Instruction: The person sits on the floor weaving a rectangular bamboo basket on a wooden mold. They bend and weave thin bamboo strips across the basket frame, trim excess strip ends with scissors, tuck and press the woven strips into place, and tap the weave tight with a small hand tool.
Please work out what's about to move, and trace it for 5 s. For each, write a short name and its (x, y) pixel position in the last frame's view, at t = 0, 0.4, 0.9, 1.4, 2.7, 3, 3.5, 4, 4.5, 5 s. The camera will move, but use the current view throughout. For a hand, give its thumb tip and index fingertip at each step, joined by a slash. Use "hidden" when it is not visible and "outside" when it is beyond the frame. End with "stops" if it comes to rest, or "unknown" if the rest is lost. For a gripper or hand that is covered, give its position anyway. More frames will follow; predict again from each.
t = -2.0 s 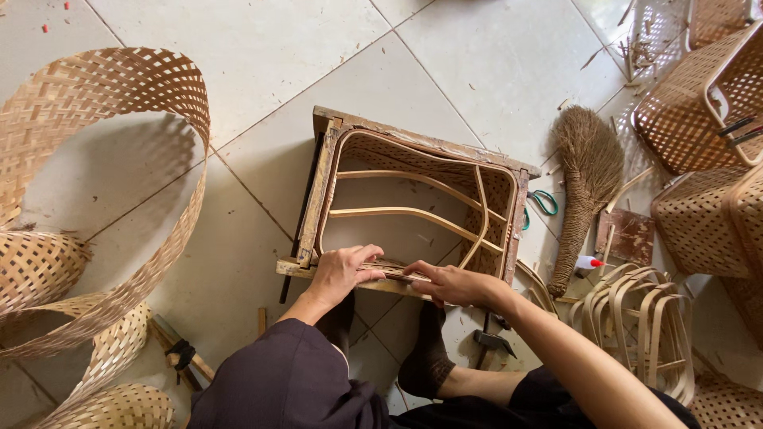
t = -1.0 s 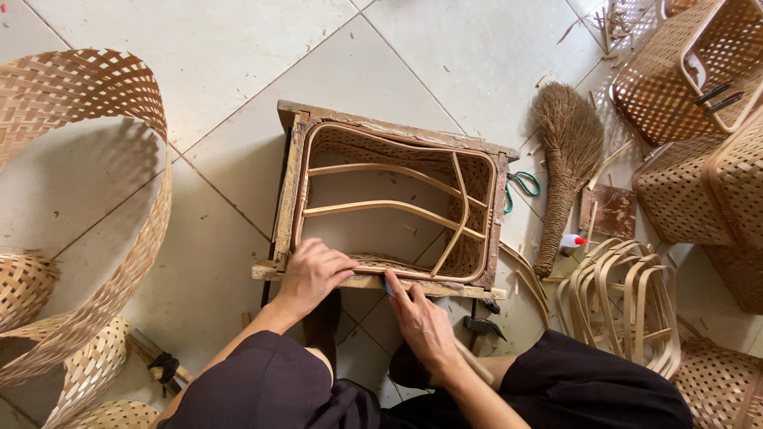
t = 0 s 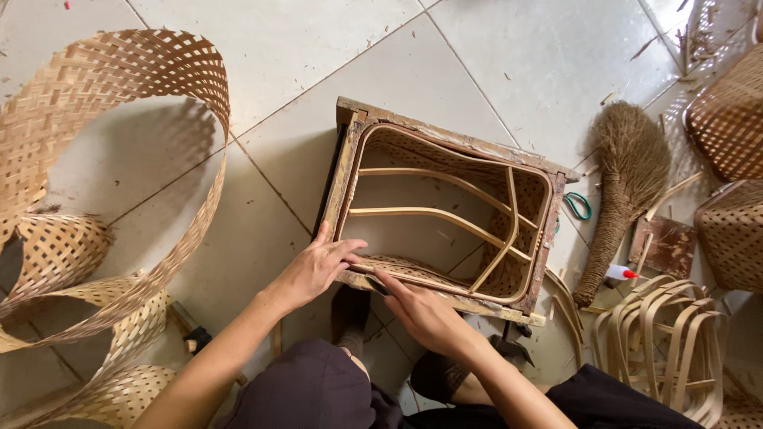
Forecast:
knife with dark blade and wooden handle: (435, 316) (426, 308) (407, 311) (393, 336) (626, 314) (547, 325) stops
left hand: (346, 265)/(362, 244) (346, 265)/(358, 248) (341, 268)/(358, 260) (344, 270)/(356, 260) (398, 291)/(399, 284) (402, 301)/(404, 294) (394, 307)/(398, 296) (390, 309)/(393, 301) (396, 308)/(398, 300) (396, 318)/(398, 299)
right hand: (391, 300)/(382, 266) (378, 289)/(369, 264) (367, 293)/(366, 265) (365, 300)/(366, 268) (577, 291)/(578, 289) (534, 282)/(543, 274) (431, 310)/(426, 299) (429, 311)/(429, 300) (446, 310)/(444, 309) (442, 310)/(441, 304)

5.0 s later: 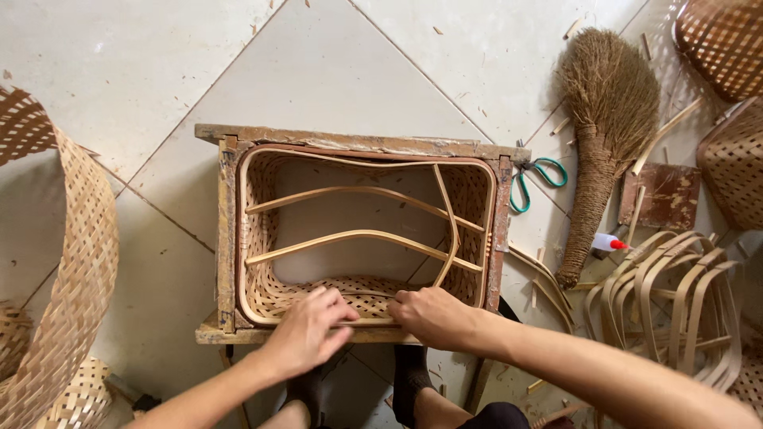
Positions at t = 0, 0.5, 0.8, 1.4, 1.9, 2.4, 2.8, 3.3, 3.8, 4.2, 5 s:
thin bent bamboo strip: (539, 269) (545, 268) (530, 269) (404, 255) (415, 252) (406, 255) (402, 250) (400, 241) stops
thin bent bamboo strip: hidden hidden hidden hidden hidden (545, 289) (545, 289) (545, 284) (516, 220) (362, 248) (375, 243)
left hand: (349, 340)/(350, 318) (355, 347)/(355, 315) (355, 342)/(356, 310) (358, 339)/(355, 315) (389, 189)/(388, 161) (386, 159)/(384, 148) (387, 155)/(386, 150) (364, 160)/(366, 156) (367, 156)/(368, 148) (365, 152)/(366, 144) (363, 150)/(365, 142)
right hand: (403, 320)/(402, 312) (512, 246)/(520, 236) (533, 213)/(533, 217) (427, 161)/(415, 165) (418, 167)/(423, 167) (389, 171)/(398, 170) (388, 173)/(395, 168) (508, 239)/(519, 231) (543, 144)/(534, 136) (384, 154)/(378, 159) (364, 170)/(370, 166)

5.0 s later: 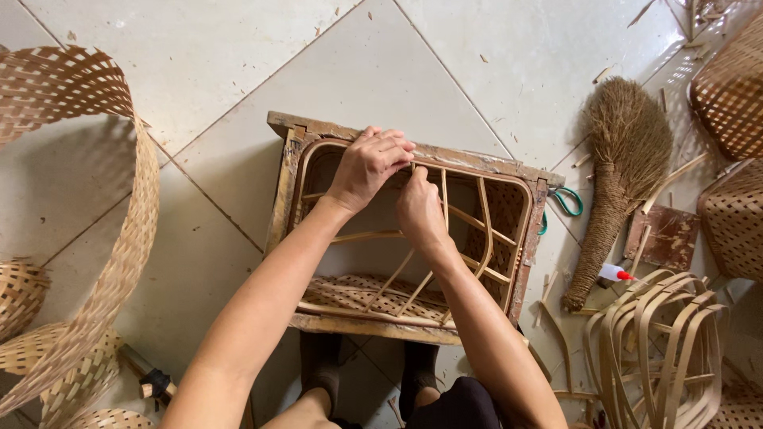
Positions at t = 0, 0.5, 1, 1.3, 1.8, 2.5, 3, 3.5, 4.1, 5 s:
hammer with dark metal head: (490, 379) (490, 379) (490, 379) (490, 379) (490, 379) (490, 379) (490, 379) (490, 379) (590, 348) (330, 168)
thin bent bamboo strip: (410, 250) (409, 232) stops
thin bent bamboo strip: (561, 343) (571, 342) (606, 274) (391, 252) (369, 243) (371, 237) (368, 219) stops
left hand: (407, 162)/(411, 155) (336, 154)/(344, 154) (347, 148)/(349, 145) (354, 146)/(352, 143) (354, 146)/(354, 141) (354, 144)/(352, 141) (298, 158)/(304, 149) (269, 232)/(248, 192) (300, 264)/(279, 217) (306, 261)/(282, 216)
right hand: (404, 180)/(409, 177) (558, 266)/(563, 262) (608, 220)/(603, 218) (416, 151)/(407, 149) (375, 149)/(375, 155) (351, 160)/(358, 160) (551, 310)/(550, 297) (507, 353)/(512, 352) (575, 314)/(549, 305) (377, 180)/(367, 147)

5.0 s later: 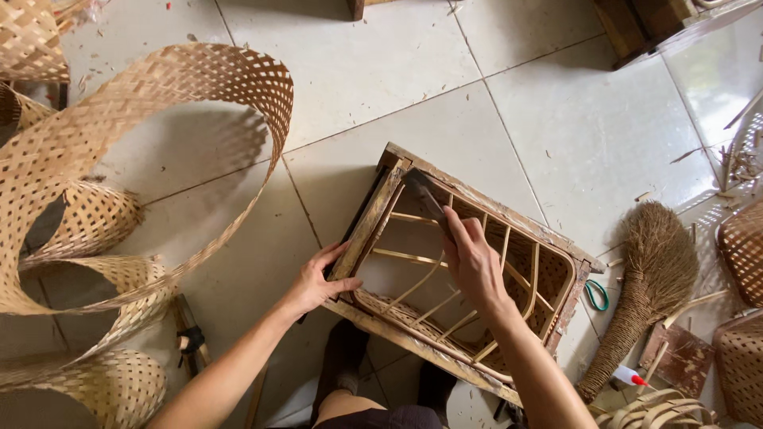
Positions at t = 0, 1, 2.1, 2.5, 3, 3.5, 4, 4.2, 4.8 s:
hammer with dark metal head: (439, 214) (396, 327) (439, 356) (385, 309) (390, 305) (409, 324) (416, 237) (459, 207) (591, 279)
left hand: (362, 285)/(348, 241) (346, 252)/(346, 246) (346, 269)/(342, 235) (354, 254)/(352, 233) (340, 230)/(357, 234) (339, 228)/(354, 233) (361, 259)/(354, 228) (362, 265)/(352, 234) (354, 270)/(346, 239)
right hand: (449, 235)/(451, 206) (417, 347)/(409, 311) (443, 383)/(441, 347) (411, 328)/(401, 293) (416, 320)/(406, 285) (435, 345)/(427, 311) (431, 266)/(430, 240) (466, 237)/(466, 211) (577, 308)/(595, 286)

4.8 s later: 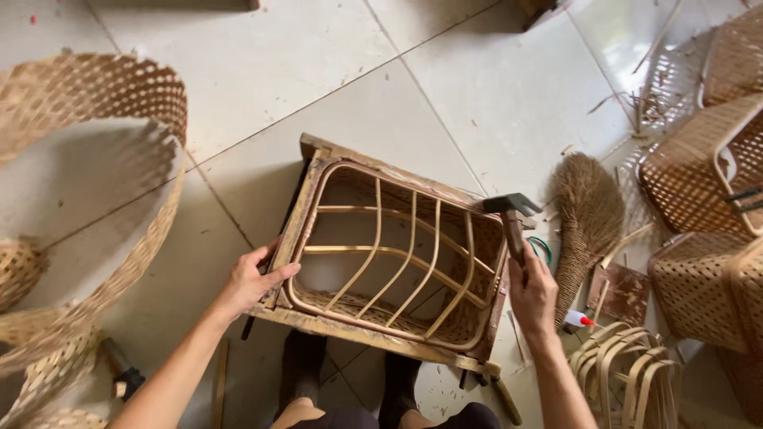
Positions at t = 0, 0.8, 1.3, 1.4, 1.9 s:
hammer with dark metal head: (514, 231) (517, 346) (443, 399) (428, 394) (434, 278)
right hand: (515, 262)/(526, 238) (514, 378)/(526, 357) (452, 421)/(453, 391) (438, 414)/(440, 383) (442, 294)/(442, 269)

